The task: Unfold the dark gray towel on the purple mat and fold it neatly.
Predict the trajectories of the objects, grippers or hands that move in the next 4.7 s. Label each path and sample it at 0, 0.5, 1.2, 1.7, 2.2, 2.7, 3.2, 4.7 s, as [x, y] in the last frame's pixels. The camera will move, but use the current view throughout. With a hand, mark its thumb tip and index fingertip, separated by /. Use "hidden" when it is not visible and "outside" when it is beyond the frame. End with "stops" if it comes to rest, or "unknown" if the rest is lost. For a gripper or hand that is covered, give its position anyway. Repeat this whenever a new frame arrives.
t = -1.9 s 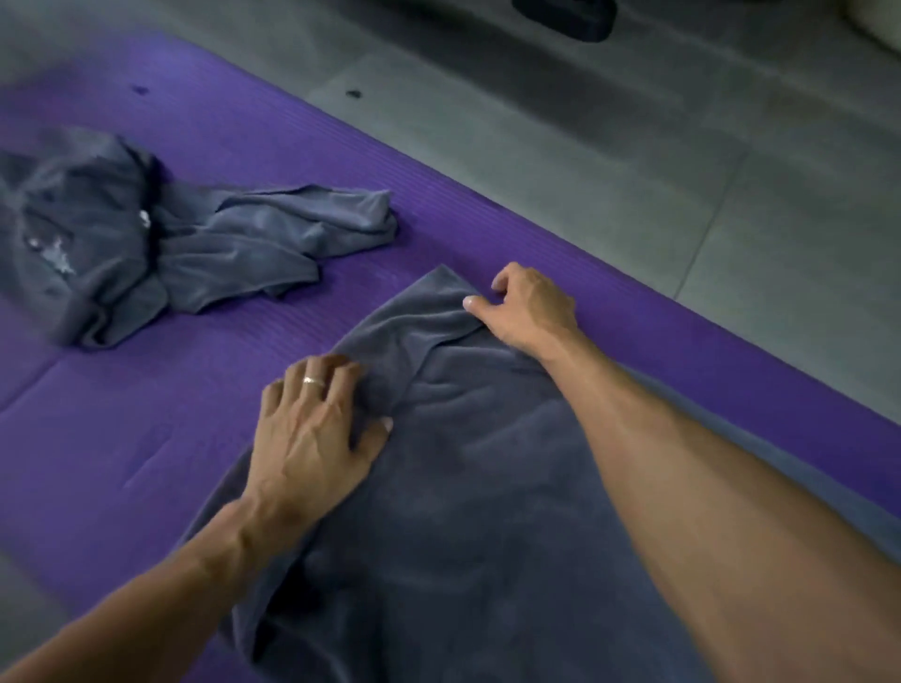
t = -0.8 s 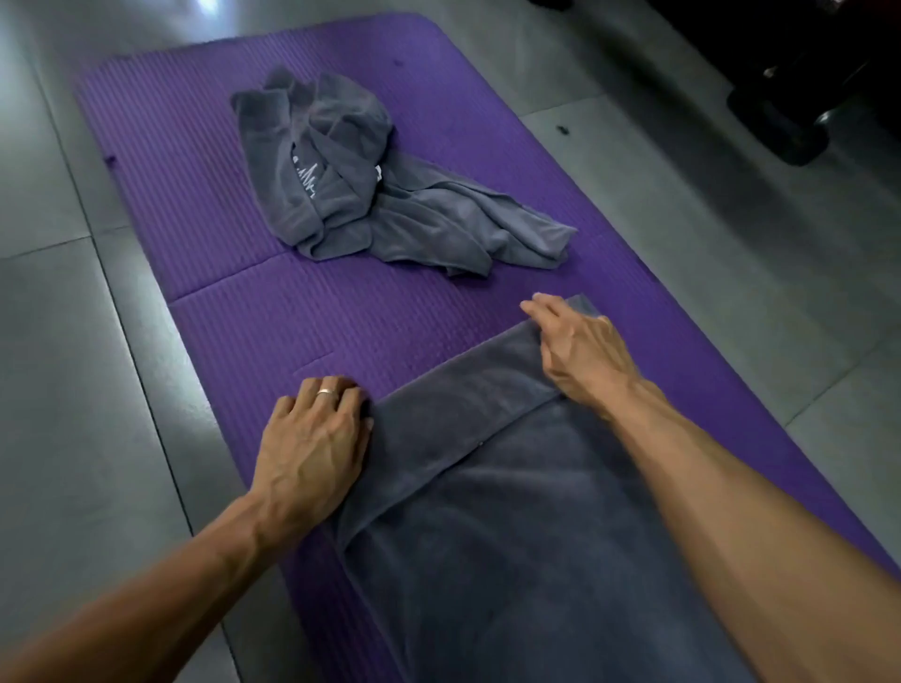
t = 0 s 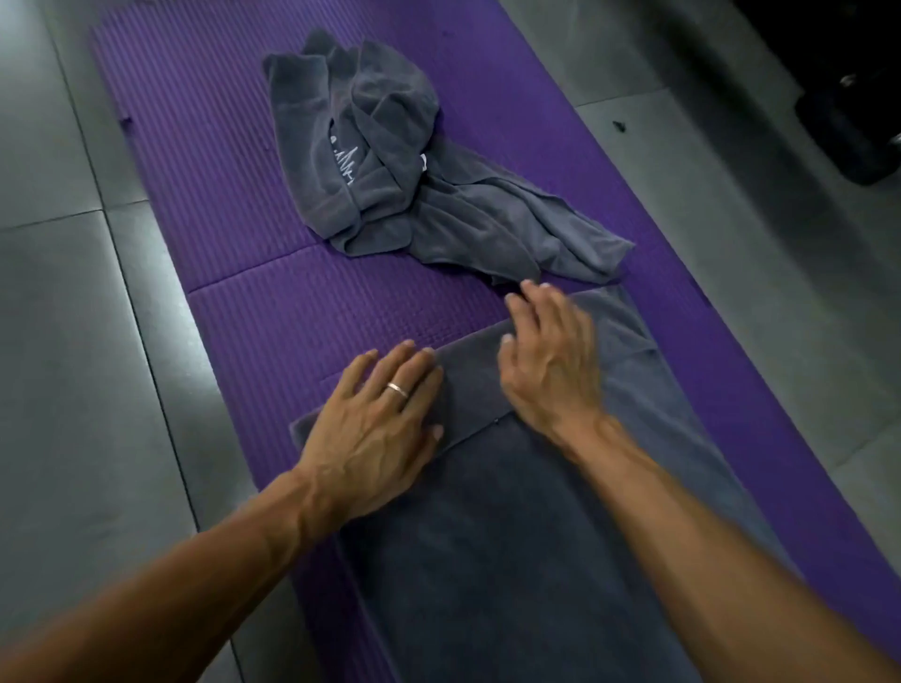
dark gray towel: [577, 591] [575, 603] outside outside outside outside outside outside
left hand: [436, 429]/[427, 372] [451, 495]/[455, 420] [646, 676]/[657, 608] outside outside outside outside outside
right hand: [513, 340]/[514, 304] [598, 321]/[625, 292] [758, 635]/[773, 585] outside outside outside outside outside

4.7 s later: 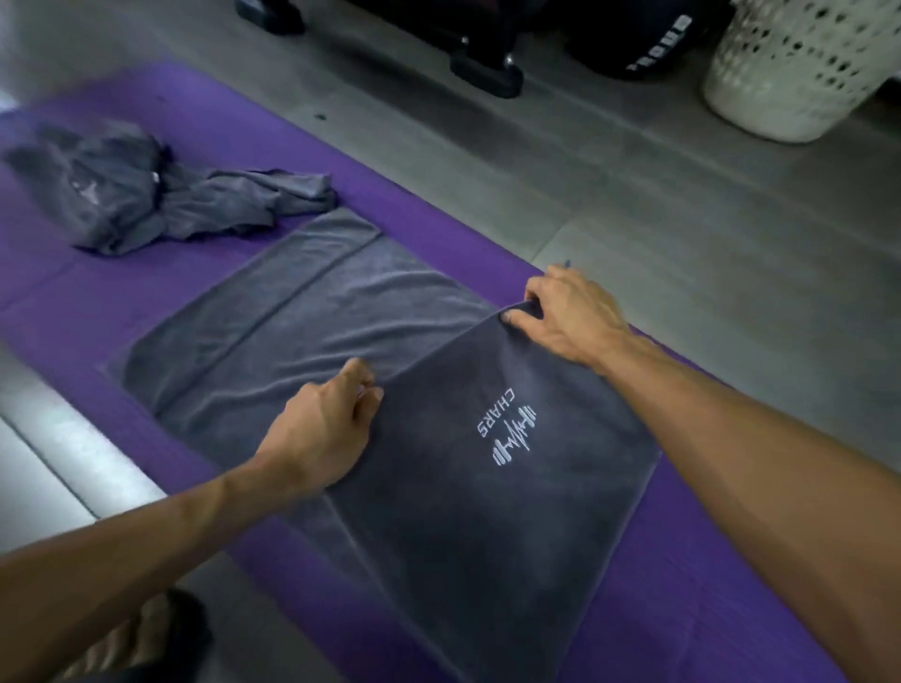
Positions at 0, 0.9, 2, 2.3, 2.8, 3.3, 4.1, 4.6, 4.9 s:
dark gray towel: [415, 415] [321, 352] [330, 372] [323, 374] [343, 368] [357, 378] [368, 384] [384, 410] [339, 390]
left hand: [377, 381]/[366, 385] [170, 310]/[153, 313] [306, 333]/[301, 298] [368, 363]/[358, 321] [426, 417]/[416, 365] [489, 555]/[481, 475] [436, 493]/[438, 501] [383, 450]/[382, 453] [270, 384]/[267, 383]
right hand: [501, 310]/[529, 309] [287, 243]/[306, 219] [379, 258]/[397, 235] [380, 310]/[388, 286] [466, 368]/[477, 335] [541, 389]/[551, 353] [554, 407]/[535, 400] [549, 367]/[540, 359] [433, 293]/[427, 285]

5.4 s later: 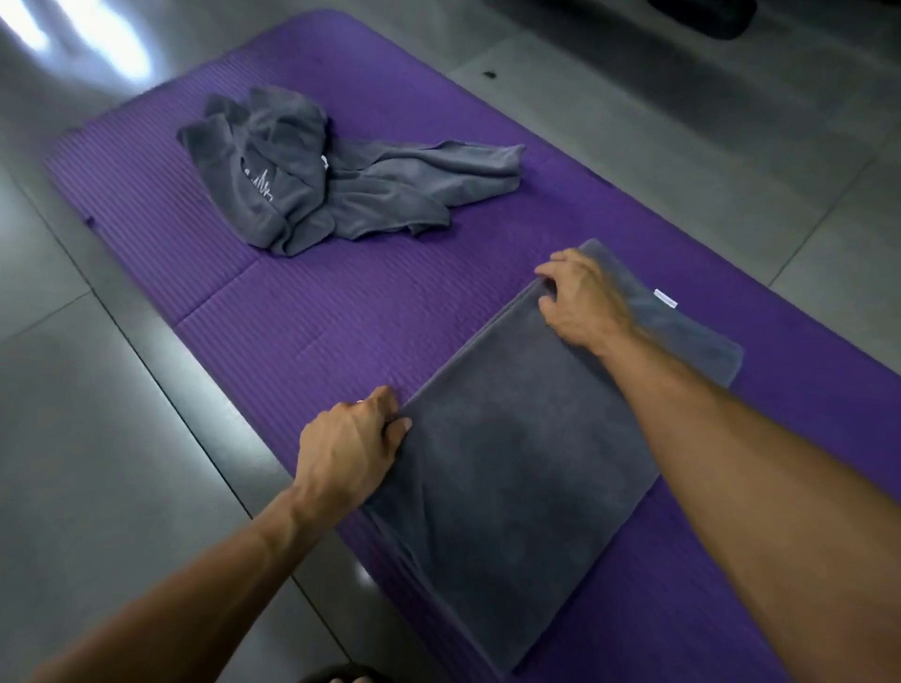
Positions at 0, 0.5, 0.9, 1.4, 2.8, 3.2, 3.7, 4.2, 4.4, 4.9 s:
dark gray towel: [528, 437] [535, 425] [526, 431] [531, 427] [687, 523] [644, 501] [660, 494] [677, 486] [652, 490] [652, 502]
left hand: [406, 411]/[391, 412] [486, 427]/[481, 370] [548, 463]/[545, 411] [573, 565]/[564, 493] [554, 471]/[546, 456] [536, 447]/[526, 441] [614, 514]/[600, 444] [603, 519]/[589, 433] [605, 521]/[593, 433] [480, 559]/[496, 509]
right hand: [548, 295]/[539, 271] [528, 320]/[529, 274] [555, 389]/[546, 351] [625, 461]/[615, 408] [801, 474]/[810, 483] [744, 446]/[740, 432] [706, 440]/[700, 400] [806, 460]/[824, 414] [668, 481]/[671, 428] [596, 471]/[604, 425]

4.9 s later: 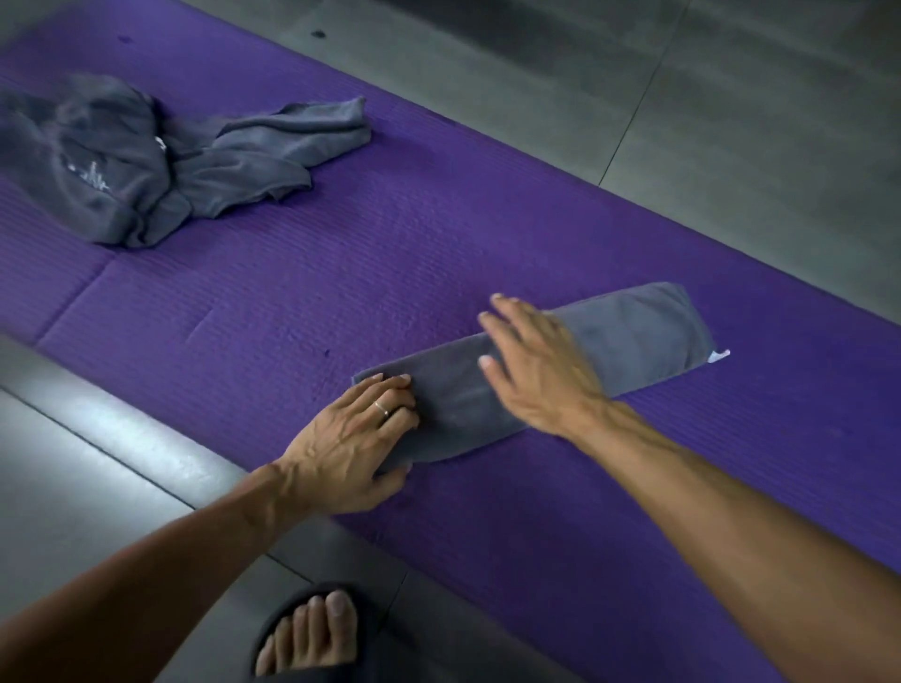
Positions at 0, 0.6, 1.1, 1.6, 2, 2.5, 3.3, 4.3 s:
dark gray towel: [535, 369] [561, 353] [596, 395] [606, 408] [586, 414] [582, 420] [582, 409] [570, 340]
left hand: [409, 461]/[415, 418] [388, 252]/[436, 301] [579, 386]/[570, 393] [570, 431]/[531, 428] [558, 456]/[525, 446] [539, 490]/[584, 464] [553, 531]/[583, 441] [528, 344]/[490, 305]
right hand: [484, 356]/[488, 322] [511, 317]/[505, 326] [640, 322]/[606, 329] [640, 337]/[652, 337] [601, 345]/[611, 347] [566, 404]/[539, 361] [650, 414]/[614, 369] [593, 352]/[626, 328]

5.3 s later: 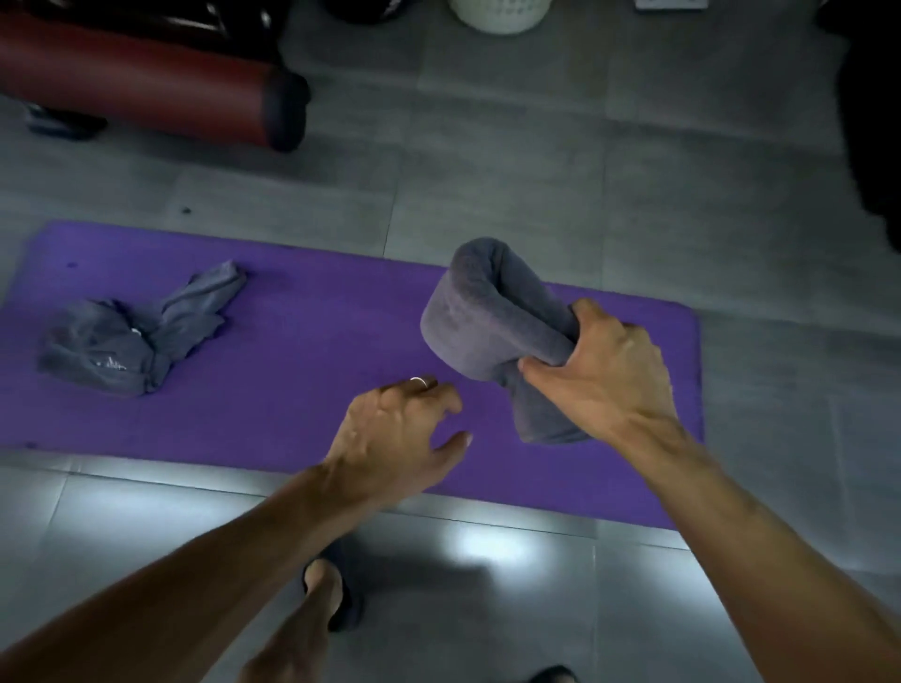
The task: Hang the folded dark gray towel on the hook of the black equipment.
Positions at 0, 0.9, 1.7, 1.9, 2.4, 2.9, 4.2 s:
dark gray towel: [510, 338] hidden outside outside outside outside hidden
left hand: [471, 432]/[451, 417] outside outside outside outside outside unknown

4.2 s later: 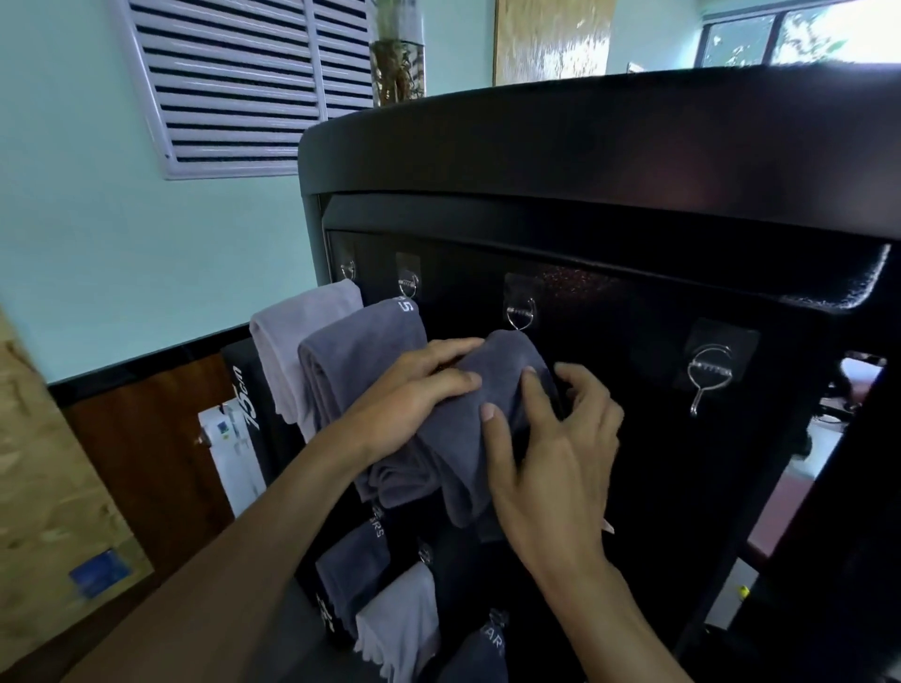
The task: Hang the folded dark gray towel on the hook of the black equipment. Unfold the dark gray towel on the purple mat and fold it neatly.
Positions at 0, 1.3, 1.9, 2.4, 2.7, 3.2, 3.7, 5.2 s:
dark gray towel: [486, 423] [487, 489] hidden hidden hidden hidden hidden hidden
left hand: [480, 374]/[501, 342] outside/[205, 620] unknown
right hand: [493, 400]/[522, 367] [249, 647]/[263, 550] unknown

